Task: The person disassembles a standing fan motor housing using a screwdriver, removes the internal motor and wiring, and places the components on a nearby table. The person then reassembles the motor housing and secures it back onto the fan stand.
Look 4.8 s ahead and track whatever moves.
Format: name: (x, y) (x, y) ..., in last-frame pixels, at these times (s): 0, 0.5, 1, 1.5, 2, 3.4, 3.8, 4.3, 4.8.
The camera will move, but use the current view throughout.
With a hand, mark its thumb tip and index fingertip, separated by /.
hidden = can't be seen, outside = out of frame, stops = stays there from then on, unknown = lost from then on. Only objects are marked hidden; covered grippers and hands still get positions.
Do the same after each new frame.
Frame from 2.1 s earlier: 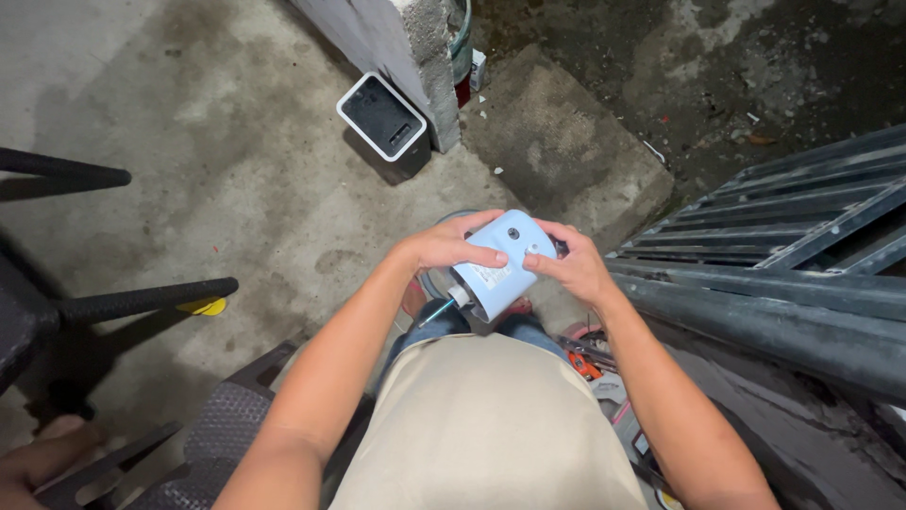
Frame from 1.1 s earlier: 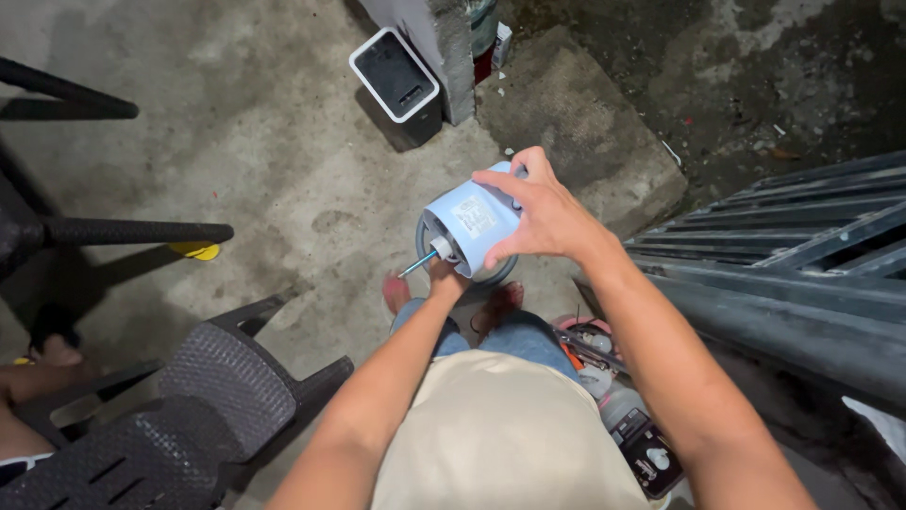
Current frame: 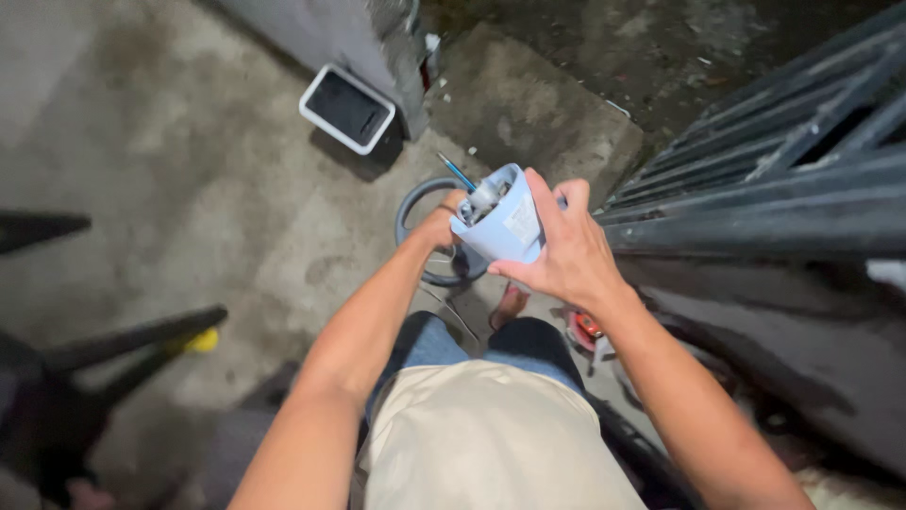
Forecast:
standing fan with light blue motor housing: (503, 220) (503, 228) (528, 216) (536, 214) (543, 212) (533, 183) stops
small dark gray knob: (561, 203) (551, 248) (556, 256) (563, 257) (565, 256) outside outside hidden hidden
left hand: (493, 222)/(501, 209) (505, 207)/(515, 214) (518, 217)/(519, 181) (523, 215)/(525, 185) (522, 210)/(529, 200) (591, 475)/(598, 461) outside outside outside
right hand: (498, 278)/(530, 174) (469, 263)/(555, 207) (476, 265)/(564, 215) (492, 260)/(567, 213) (495, 259)/(570, 212) outside outside outside outside

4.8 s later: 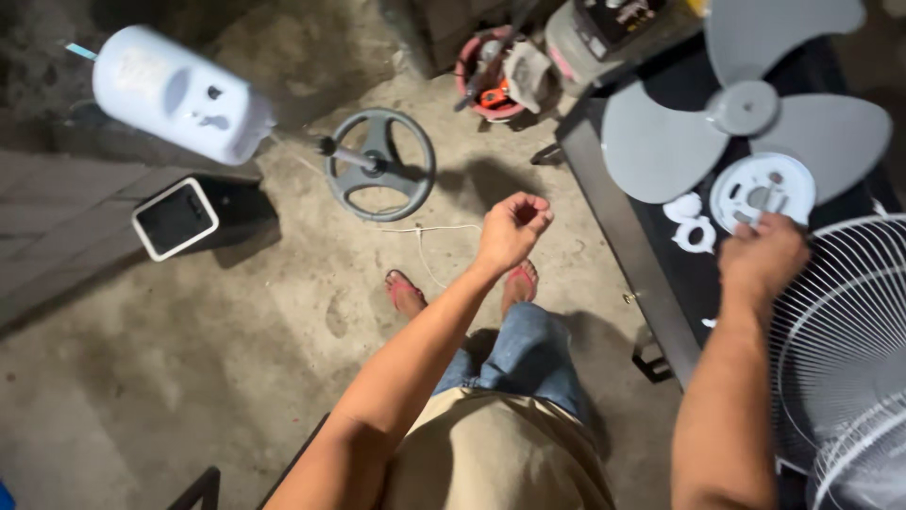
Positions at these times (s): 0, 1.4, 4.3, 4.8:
standing fan with light blue motor housing: (181, 96) (181, 96) (190, 101) (141, 77)
red-handled screwdriver: (764, 211) (318, 149) hidden (177, 6)
left hand: (548, 213)/(543, 210) (211, 132)/(214, 121) unknown
right hand: (742, 230)/(754, 223) (255, 152)/(255, 134) (169, 102)/(180, 90) (131, 165)/(108, 86)

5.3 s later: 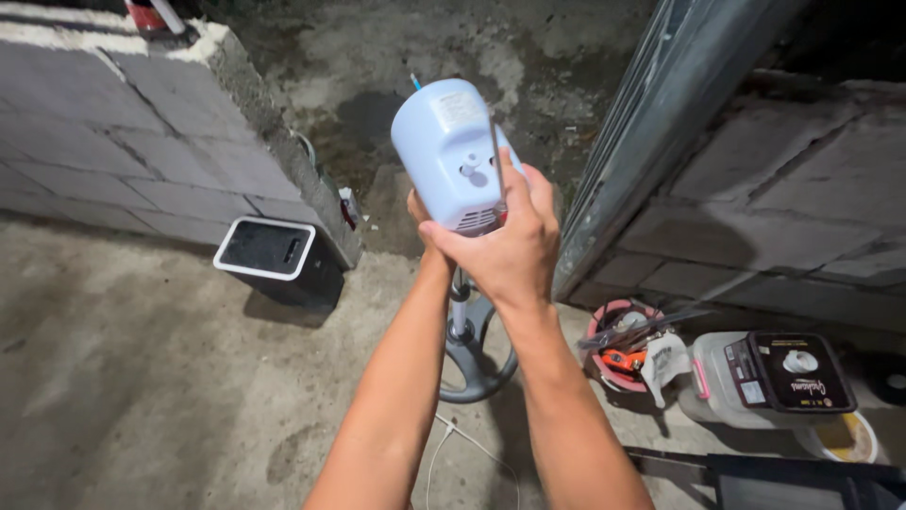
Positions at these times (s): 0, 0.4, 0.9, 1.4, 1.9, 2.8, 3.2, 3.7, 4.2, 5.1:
standing fan with light blue motor housing: (450, 153) (441, 147) (433, 149) (434, 161) (453, 133) (384, 36) (356, 10) (377, 5) (377, 3) (389, 20)
red-handled screwdriver: (498, 164) (476, 136) (454, 136) (522, 264) (518, 256) (427, 69) (411, 48) (406, 2) (419, 30) (427, 62)
left hand: (482, 180)/(467, 165) (445, 180)/(460, 158) (444, 195)/(463, 169) (467, 203)/(448, 175) (425, 178)/(469, 197) (382, 35)/(405, 62) (356, 10)/(380, 35) outside/(403, 23) outside/(403, 24) (394, 21)/(416, 45)
right hand: (429, 227)/(502, 150) (423, 228)/(489, 138) (419, 230)/(476, 133) (510, 275)/(523, 277) (522, 265)/(529, 277) (431, 77)/(440, 91) (414, 50)/(414, 62) (400, 16)/outside (413, 36)/(430, 24) (442, 64)/(437, 90)

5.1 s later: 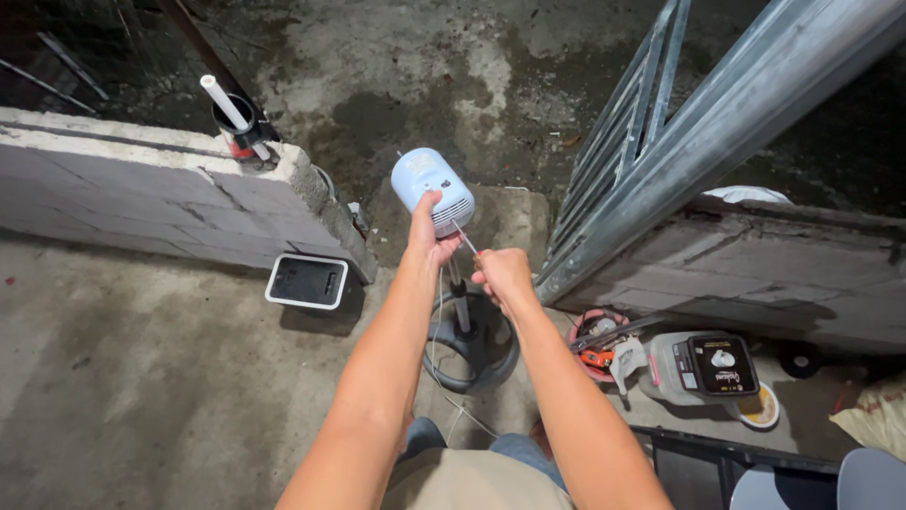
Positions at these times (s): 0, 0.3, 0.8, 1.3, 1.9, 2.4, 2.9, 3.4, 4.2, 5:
standing fan with light blue motor housing: (432, 190) (436, 198) (440, 214) (449, 242) (454, 253) (453, 249) (453, 248) (453, 257) (460, 260) (463, 265)
red-handled screwdriver: (471, 248) (477, 261) (477, 279) (491, 313) (500, 325) (503, 324) (497, 316) (499, 324) stops
left hand: (437, 195)/(449, 195) (440, 202)/(452, 202) (447, 221)/(457, 218) (458, 254)/(465, 247) (460, 264)/(470, 259) (460, 258)/(469, 254) (460, 257)/(468, 253) (460, 265)/(469, 260) (468, 271)/(475, 265) (471, 276)/(478, 270)
right hand: (483, 253)/(478, 265) (477, 266)/(491, 259) (486, 286)/(487, 300) (501, 323)/(500, 347) (500, 336)/(517, 341) (504, 332)/(521, 324) (504, 325)/(517, 328) (509, 342)/(519, 339) (514, 339)/(524, 346) (509, 343)/(518, 346)

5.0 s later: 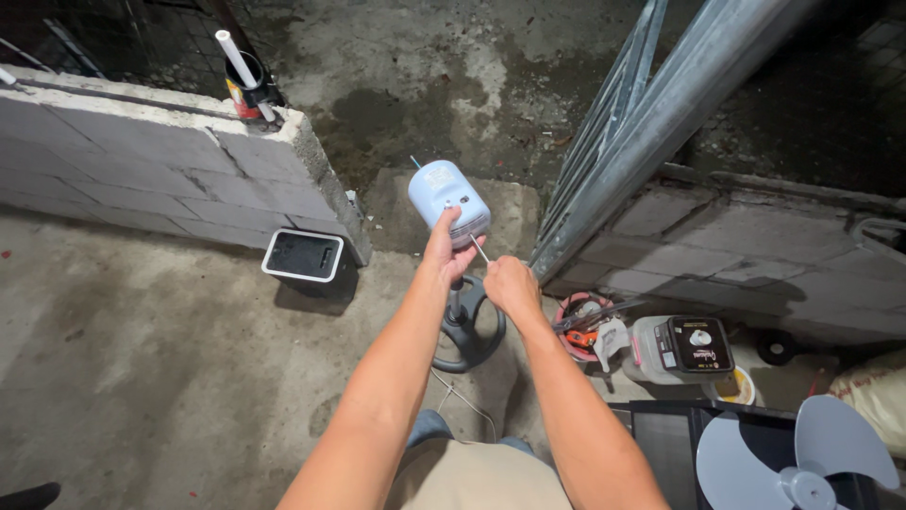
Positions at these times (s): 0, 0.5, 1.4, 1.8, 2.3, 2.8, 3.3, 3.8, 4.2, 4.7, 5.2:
standing fan with light blue motor housing: (449, 203) (457, 213) (468, 233) (468, 233) (469, 234) (468, 236) (469, 237) (471, 236) (469, 236) (469, 239) (480, 246)
red-handled screwdriver: (483, 254) (489, 265) (496, 278) (495, 278) (496, 277) (497, 278) (508, 339) (498, 335) (490, 332) (481, 334) (493, 338)
left hand: (455, 209)/(463, 211) (466, 224)/(473, 225) (477, 246)/(485, 246) (476, 245)/(487, 245) (479, 249)/(487, 247) (477, 250)/(486, 249) (478, 249)/(487, 248) (484, 254)/(491, 252) (483, 255)/(491, 256) (492, 265)/(489, 258) (507, 272)/(494, 260)
right hand: (488, 266)/(496, 272) (495, 275)/(502, 277) (494, 282)/(503, 285) (492, 280)/(497, 284) (493, 281)/(493, 281) (494, 278)/(495, 279) (495, 272)/(495, 274) (499, 273)/(502, 270) (492, 275)/(497, 270) (495, 280)/(496, 280) (508, 286)/(506, 285)

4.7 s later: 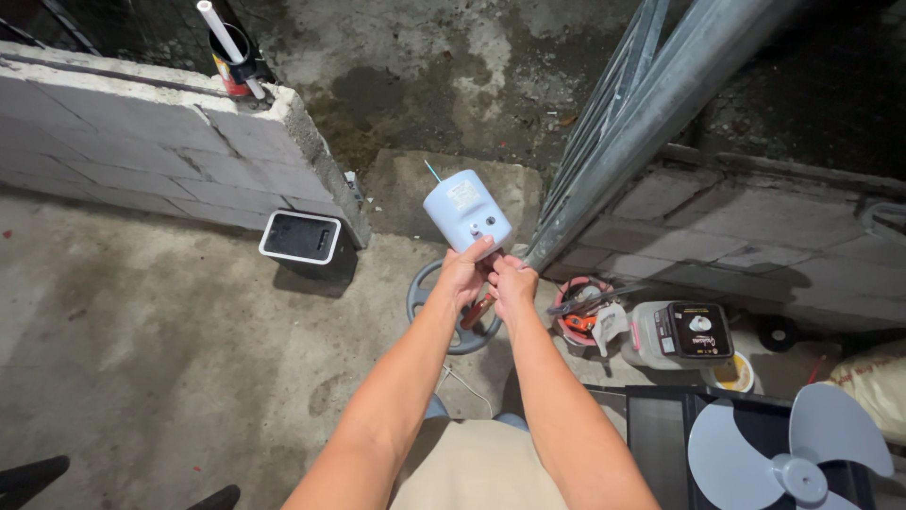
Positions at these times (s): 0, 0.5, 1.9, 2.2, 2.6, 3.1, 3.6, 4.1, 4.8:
red-handled screwdriver: (478, 309) (490, 314) (498, 301) (509, 307) (524, 312) (622, 388) outside outside hidden
left hand: (490, 240)/(488, 233) (505, 247)/(492, 235) (505, 242)/(499, 232) (500, 241)/(497, 235) (507, 247)/(495, 235) (625, 322)/(632, 327) (685, 449)/(686, 451) (686, 454)/(688, 457) (605, 318)/(608, 323)
right hand: (493, 255)/(494, 255) (506, 262)/(505, 261) (509, 259)/(513, 261) (514, 265)/(520, 270) (524, 270)/(529, 273) (641, 333)/(644, 335) outside outside (653, 341)/(659, 354)

